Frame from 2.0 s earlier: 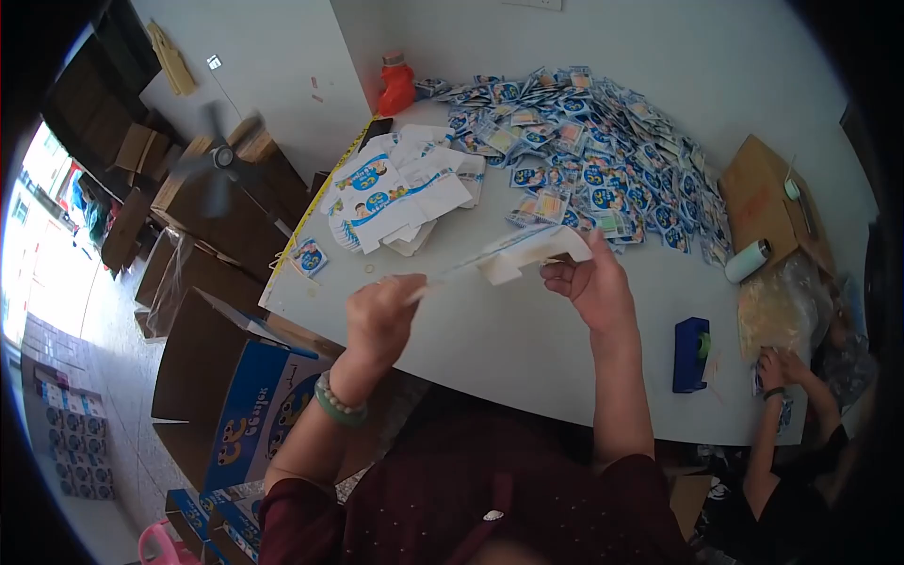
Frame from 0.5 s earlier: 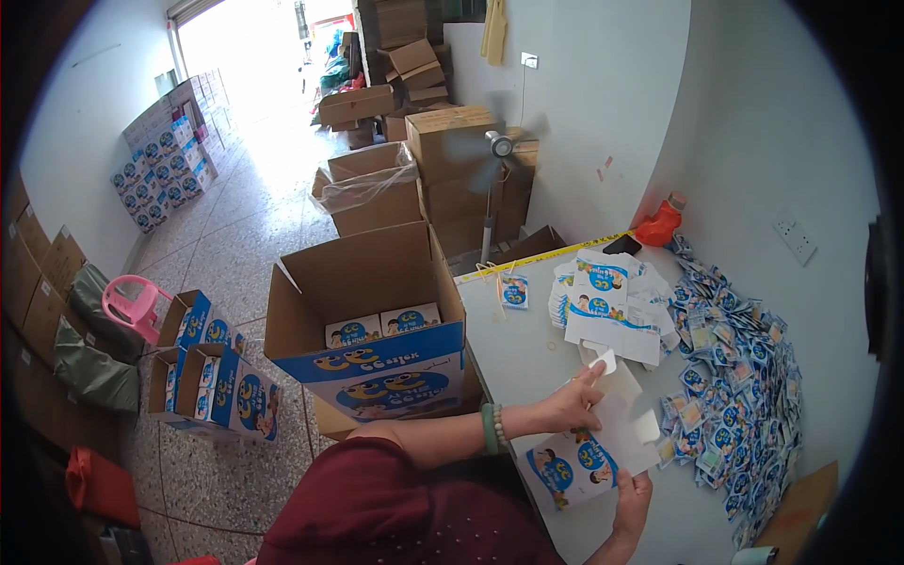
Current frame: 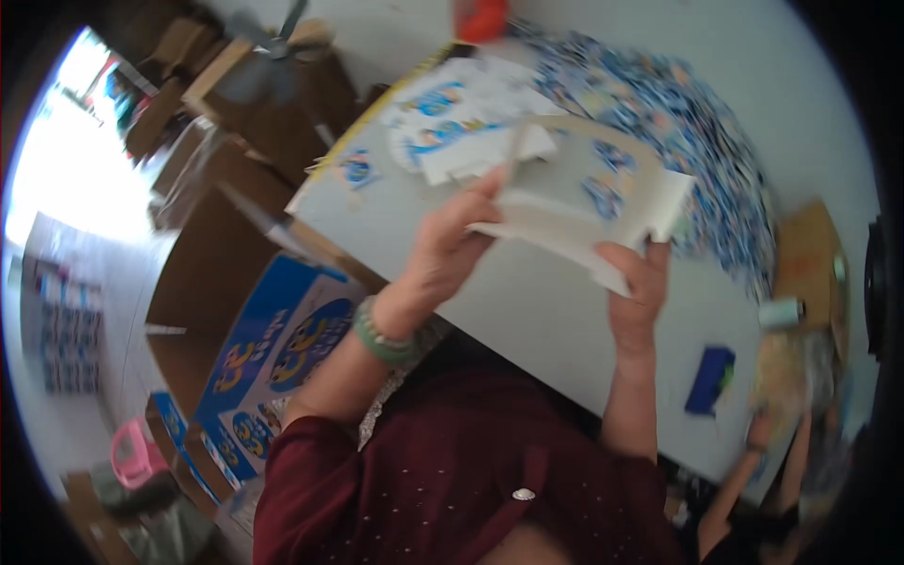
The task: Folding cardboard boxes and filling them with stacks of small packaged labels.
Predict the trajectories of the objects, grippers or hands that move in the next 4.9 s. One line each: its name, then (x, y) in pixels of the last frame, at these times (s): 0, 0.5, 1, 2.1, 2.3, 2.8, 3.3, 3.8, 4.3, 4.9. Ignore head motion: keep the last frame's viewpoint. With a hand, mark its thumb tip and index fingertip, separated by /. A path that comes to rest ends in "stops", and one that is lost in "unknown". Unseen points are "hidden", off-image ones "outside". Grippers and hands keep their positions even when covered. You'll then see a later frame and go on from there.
small white and blue folding box: (582, 205) (546, 256) (548, 266) (547, 280) (541, 283) (545, 294) (495, 263) (451, 207) stops
left hand: (502, 230)/(497, 220) (507, 266)/(490, 263) (505, 264)/(503, 233) (523, 251)/(527, 230) (526, 258)/(528, 232) (520, 261)/(510, 239) (455, 325)/(445, 322) (427, 258)/(414, 270) (431, 307)/(430, 296) (555, 284)/(563, 251)
right hand: (603, 259)/(600, 249) (557, 310)/(565, 292) (565, 316)/(567, 300) (569, 299)/(567, 269) (557, 285)/(568, 246) (603, 292)/(609, 282) (529, 315)/(535, 264) (523, 243)/(531, 211) (605, 220)/(622, 195) (596, 308)/(623, 287)

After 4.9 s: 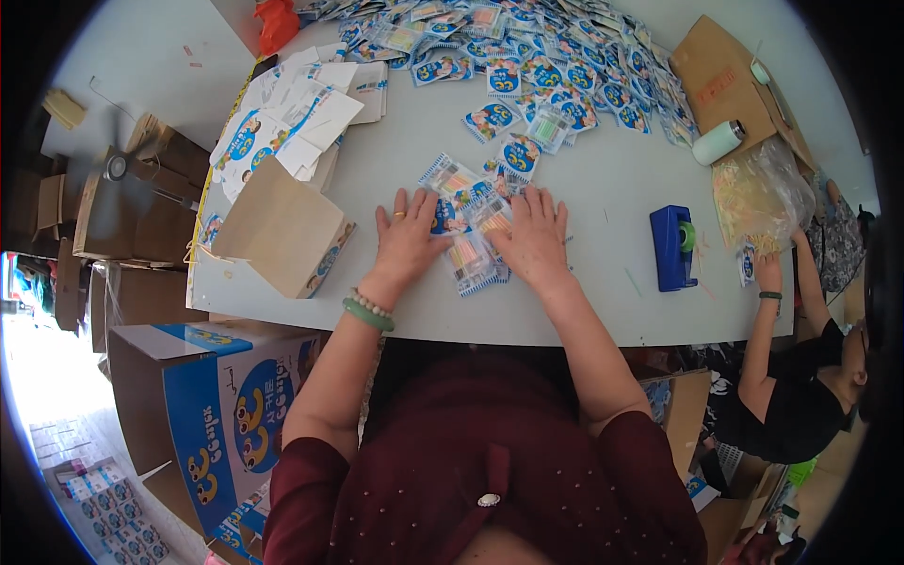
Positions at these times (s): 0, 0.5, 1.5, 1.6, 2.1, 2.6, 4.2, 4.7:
stack of blue-edged packets, clear backs up: (444, 215) (420, 228) (413, 282) (412, 279) (419, 280) (421, 298) (443, 297) (409, 296)
left hand: (441, 233)/(428, 197) (428, 221)/(426, 223) (403, 266)/(415, 255) (403, 265)/(415, 252) (414, 261)/(418, 253) (422, 281)/(425, 272) (425, 281)/(439, 269) (408, 281)/(408, 270)
right hand: (498, 233)/(515, 196) (567, 200)/(572, 197) (571, 231)/(575, 222) (554, 229)/(557, 217) (573, 231)/(581, 217) (488, 268)/(488, 242) (451, 287)/(460, 280) (450, 259)/(465, 249)

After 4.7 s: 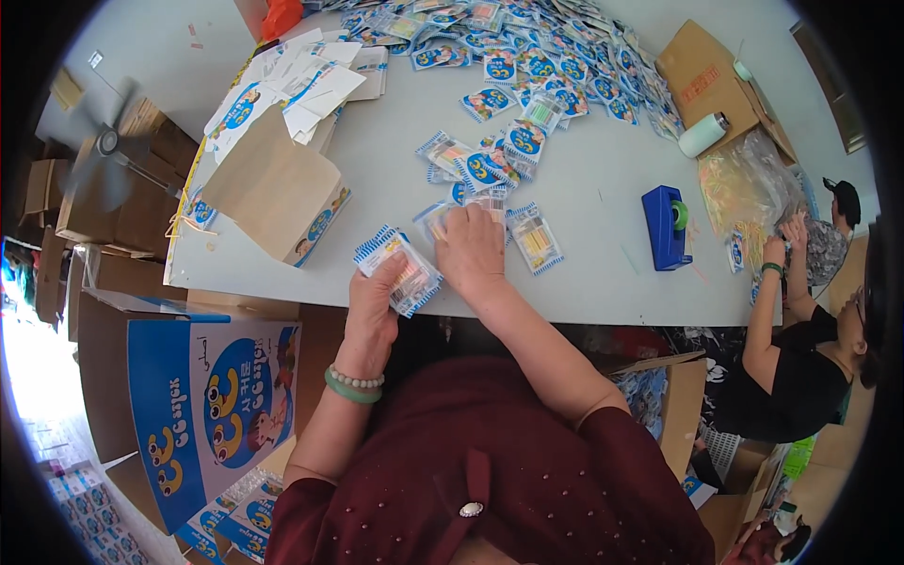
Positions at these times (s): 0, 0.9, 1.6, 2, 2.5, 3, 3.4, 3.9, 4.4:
stack of blue-edged packets, clear backs up: (398, 271) (409, 264) (385, 271) (385, 272) (387, 272) (399, 263) (393, 264) (386, 260) (381, 264)
left hand: (399, 253)/(398, 244) (397, 248)/(401, 238) (385, 256)/(383, 242) (388, 256)/(389, 243) (389, 257)/(389, 244) (412, 250)/(402, 234) (404, 252)/(401, 235) (387, 249)/(392, 233) (380, 256)/(388, 236)
right hand: (442, 234)/(457, 224) (433, 255)/(432, 245) (437, 217)/(421, 201) (496, 178)/(493, 169) (498, 264)/(504, 244) (482, 250)/(483, 245) (410, 250)/(417, 250) (463, 187)/(459, 164) (480, 243)/(475, 206)

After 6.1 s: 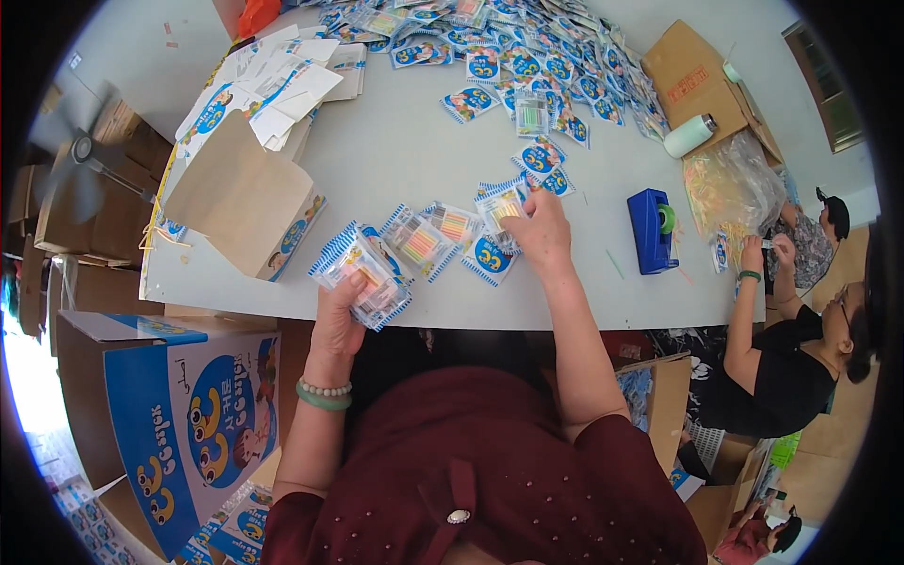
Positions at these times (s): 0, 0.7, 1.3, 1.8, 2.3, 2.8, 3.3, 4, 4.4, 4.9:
stack of blue-edged packets, clear backs up: (362, 274) (358, 276) (348, 283) (340, 293) (340, 294) (341, 293) (340, 293) (344, 287) (356, 280) (367, 281)
small bunch of blue-edged packets: (418, 240) (418, 240) (412, 242) (384, 252) (393, 258) (404, 259) (422, 247) (406, 262) (427, 263) hidden
left hand: (358, 274)/(364, 245) (354, 274)/(362, 246) (336, 281)/(346, 252) (338, 288)/(344, 260) (343, 288)/(348, 259) (345, 288)/(349, 260) (347, 286)/(350, 259) (343, 277)/(346, 255) (367, 264)/(365, 245) (373, 265)/(365, 241)
right hand: (505, 224)/(531, 207) (509, 270)/(499, 254) (418, 259)/(427, 238) (407, 269)/(401, 235) (412, 279)/(408, 230) (409, 290)/(433, 241) (436, 251)/(448, 226) (432, 273)/(422, 247) (420, 273)/(414, 231) (375, 293)/(374, 241)

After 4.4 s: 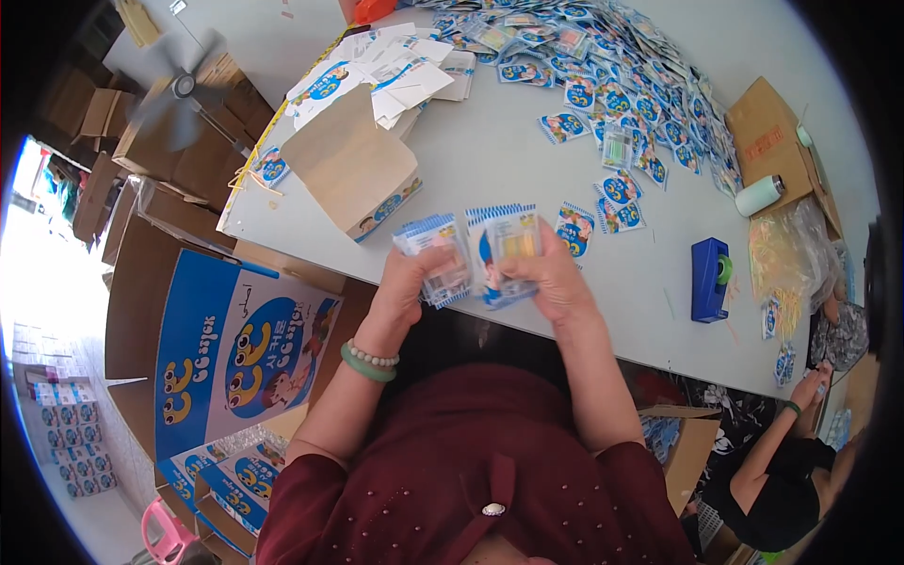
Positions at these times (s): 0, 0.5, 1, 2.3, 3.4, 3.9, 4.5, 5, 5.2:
small white and blue folding box: (352, 165) (352, 165) (345, 159) (380, 189) (326, 178) stops
stack of blue-edged packets, clear backs up: (435, 258) (446, 258) (344, 185) (404, 205) (347, 200) (343, 206) stops
stack of blue cartoon-logo packets: hidden hidden hidden hidden hidden (528, 220) (478, 228) (510, 257) (501, 257)
blue cartoon-logo packet: (573, 233) (573, 233) (573, 233) (573, 233) (573, 233) (548, 275) (594, 291) hidden hidden
left hand: (448, 247)/(450, 231) (455, 247)/(452, 225) (339, 168)/(341, 153) (411, 217)/(388, 180) (363, 234)/(365, 209) (508, 226)/(503, 215) (482, 239)/(480, 229) (520, 257)/(525, 248) (501, 241)/(505, 238)
right hand: (495, 264)/(497, 227) (451, 271)/(460, 228) (415, 175)/(416, 170) (433, 233)/(443, 220) (570, 180)/(576, 157) (554, 274)/(570, 257) (593, 313)/(601, 290) (525, 268)/(532, 258) (562, 216)/(549, 196)

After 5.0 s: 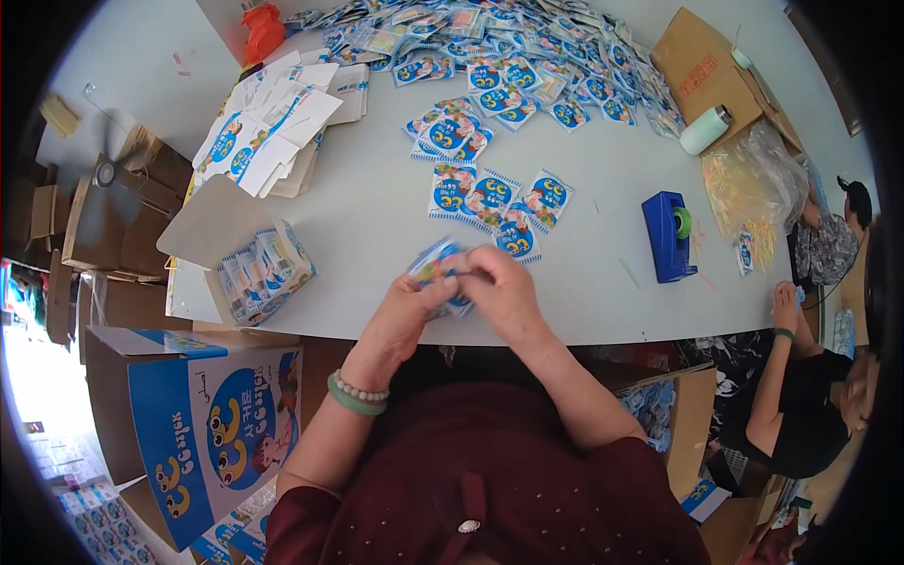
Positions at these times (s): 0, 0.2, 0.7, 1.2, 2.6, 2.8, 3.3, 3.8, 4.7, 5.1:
stack of blue cartoon-logo packets: (441, 275) (432, 276) (426, 274) (430, 271) (411, 269) (420, 272) (416, 268) (409, 249) (392, 252) (390, 258)
blue cartoon-logo packet: (547, 199) (547, 199) (547, 199) (547, 199) (544, 206) (556, 207) (541, 219) hidden hidden hidden
blue cartoon-logo packet: (490, 198) (489, 200) (487, 205) (513, 214) hidden hidden hidden hidden hidden hidden
left hand: (450, 274)/(454, 261) (427, 261)/(432, 255) (421, 258)/(427, 253) (422, 255)/(431, 246) (419, 257)/(413, 245) (430, 262)/(421, 248) (421, 258)/(412, 244) (398, 236)/(403, 227) (397, 239)/(392, 229) (412, 272)/(394, 245)
right hand: (460, 281)/(465, 268) (487, 214)/(468, 198) (506, 206)/(473, 192) (509, 222)/(530, 214) (550, 191)/(541, 183) (564, 197)/(546, 184) (556, 228)/(556, 218) (416, 252)/(423, 236) (465, 227)/(478, 196) (405, 290)/(404, 252)

